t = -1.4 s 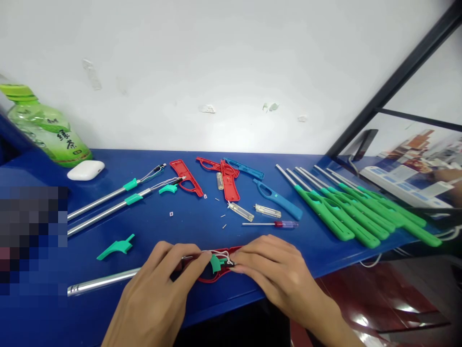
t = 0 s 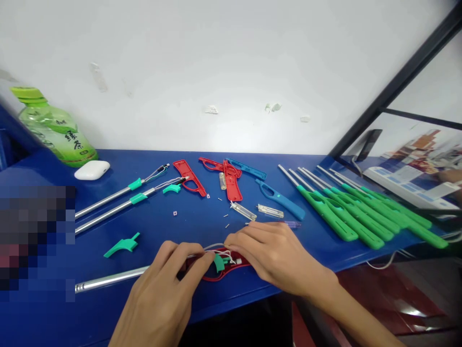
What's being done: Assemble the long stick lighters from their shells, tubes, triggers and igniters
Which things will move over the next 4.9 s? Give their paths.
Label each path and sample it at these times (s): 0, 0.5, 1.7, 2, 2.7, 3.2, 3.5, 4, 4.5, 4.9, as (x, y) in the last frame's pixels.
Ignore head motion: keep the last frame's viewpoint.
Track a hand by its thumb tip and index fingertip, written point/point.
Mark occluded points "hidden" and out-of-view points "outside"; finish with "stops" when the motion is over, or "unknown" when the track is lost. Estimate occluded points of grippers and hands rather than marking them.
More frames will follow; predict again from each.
metal tube with green collar: (131, 274) (131, 275) (135, 276) (132, 277) (132, 278) (132, 283) (129, 283) stops
left hand: (180, 272)/(211, 252) (180, 270)/(212, 250) (200, 282)/(214, 263) (200, 284)/(214, 267) (205, 284)/(214, 263) (204, 288)/(215, 265) (195, 299)/(212, 275) (178, 287)/(213, 258) (190, 283)/(212, 259) (189, 281)/(213, 257)
right hand: (235, 242)/(226, 244) (240, 266)/(237, 262) (241, 270)/(236, 274) (234, 270)/(233, 273) (230, 264)/(236, 274) (235, 266)/(235, 277) stops

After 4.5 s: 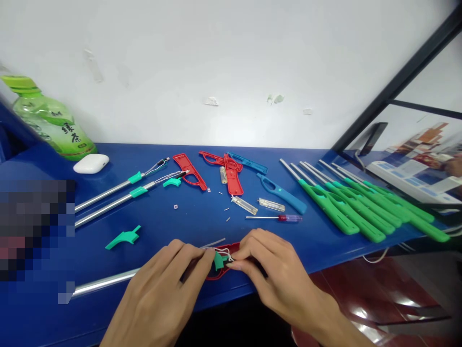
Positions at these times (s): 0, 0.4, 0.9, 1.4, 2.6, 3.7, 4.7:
metal tube with green collar: (127, 276) (128, 275) (130, 276) (129, 274) (128, 278) (128, 278) (120, 290)
left hand: (191, 274)/(213, 251) (190, 272)/(214, 249) (192, 271)/(213, 253) (202, 273)/(219, 255) (208, 268)/(224, 262) (193, 262)/(222, 257) (206, 261)/(222, 256)

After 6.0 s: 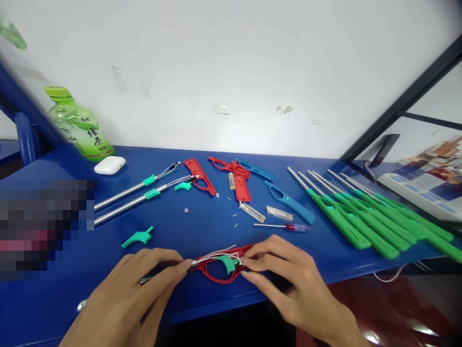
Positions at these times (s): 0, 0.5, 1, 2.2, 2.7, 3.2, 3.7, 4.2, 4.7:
metal tube with green collar: (146, 280) (156, 274) (102, 289) (156, 274) stops
clear lighter gas tank: (253, 213) (253, 213) (253, 213) (248, 209) (257, 206) (255, 205) (256, 205) (247, 208) (241, 205)
green plastic trigger piece: (139, 237) (139, 237) (139, 237) (137, 232) (152, 224) (150, 218) stops
tiny white square clip: (186, 210) (186, 210) (186, 210) (186, 210) (186, 210) (186, 210) (185, 210) (185, 199) (209, 202)
left hand: (172, 281)/(187, 268) (174, 269)/(200, 265) (186, 270)/(200, 258) (141, 230)/(146, 229) (153, 222)/(160, 219) unknown
right hand: (246, 273)/(244, 271) (247, 269)/(244, 271) (253, 260)/(249, 262) (250, 209)/(253, 211) (254, 204)/(249, 201) (245, 206)/(242, 209) (246, 205)/(241, 206) (237, 211)/(235, 210) (228, 213)/(224, 211)

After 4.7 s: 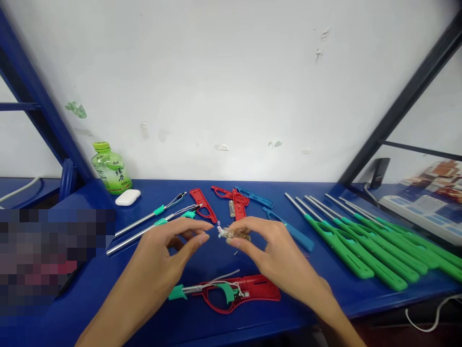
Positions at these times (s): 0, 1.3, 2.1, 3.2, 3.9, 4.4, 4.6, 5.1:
metal tube with green collar: (174, 293) (158, 294) (160, 291) (159, 294) (161, 295) (158, 297) stops
clear lighter gas tank: (237, 233) (256, 264) (254, 275) (252, 279) (255, 277) (257, 281) (257, 282) (261, 283)
tiny white square clip: (209, 231) (214, 245) stops
left hand: (210, 231)/(213, 229) (231, 272)/(241, 281) (226, 272)/(240, 277) (220, 285)/(241, 279) (222, 281)/(240, 278) (227, 307)/(231, 286) (226, 312)/(233, 289) (220, 317)/(232, 296)
right hand: (227, 240)/(223, 238) (263, 259)/(257, 282) (258, 256)/(272, 296) (253, 261)/(265, 298) (256, 262)/(258, 281) (257, 262)/(257, 285) (258, 268)/(254, 286) (263, 284)/(253, 278)

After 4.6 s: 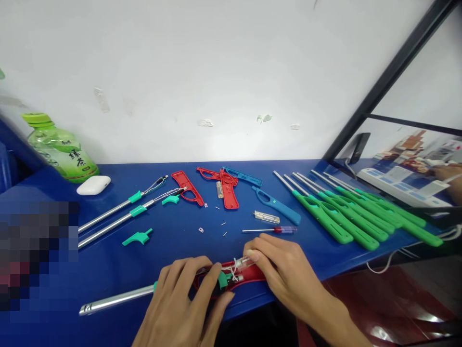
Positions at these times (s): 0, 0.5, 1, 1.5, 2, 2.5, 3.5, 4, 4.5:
metal tube with green collar: (136, 293) (136, 292) (135, 292) (127, 293) (99, 296) (101, 296) (118, 293) (127, 292) (127, 292)
red lighter cover shell: (229, 192) (229, 192) (229, 192) (229, 192) (229, 192) (229, 192) (229, 192) (225, 189) (251, 208)
left hand: (215, 294)/(222, 272) (209, 300)/(221, 278) (207, 305)/(223, 286) (195, 285)/(207, 258) (176, 279)/(191, 280) (174, 280)/(190, 286) unknown
right hand: (247, 248)/(244, 265) (252, 263)/(243, 258) (253, 273)/(234, 269) (250, 280)/(234, 269) (250, 280)/(233, 268) (249, 279)/(232, 266) (243, 207)/(243, 207) (221, 199)/(225, 190) (265, 211)/(255, 203)

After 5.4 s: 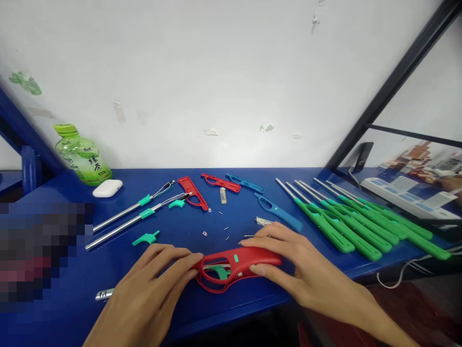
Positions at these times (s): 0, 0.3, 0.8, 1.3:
metal tube with green collar: (107, 294) (114, 292) (122, 286) (116, 290)
left hand: (195, 270)/(205, 259) (195, 273)/(201, 266) (192, 273)/(208, 265) (181, 273)/(189, 268)
right hand: (252, 270)/(239, 248) (248, 279)/(236, 259) stops

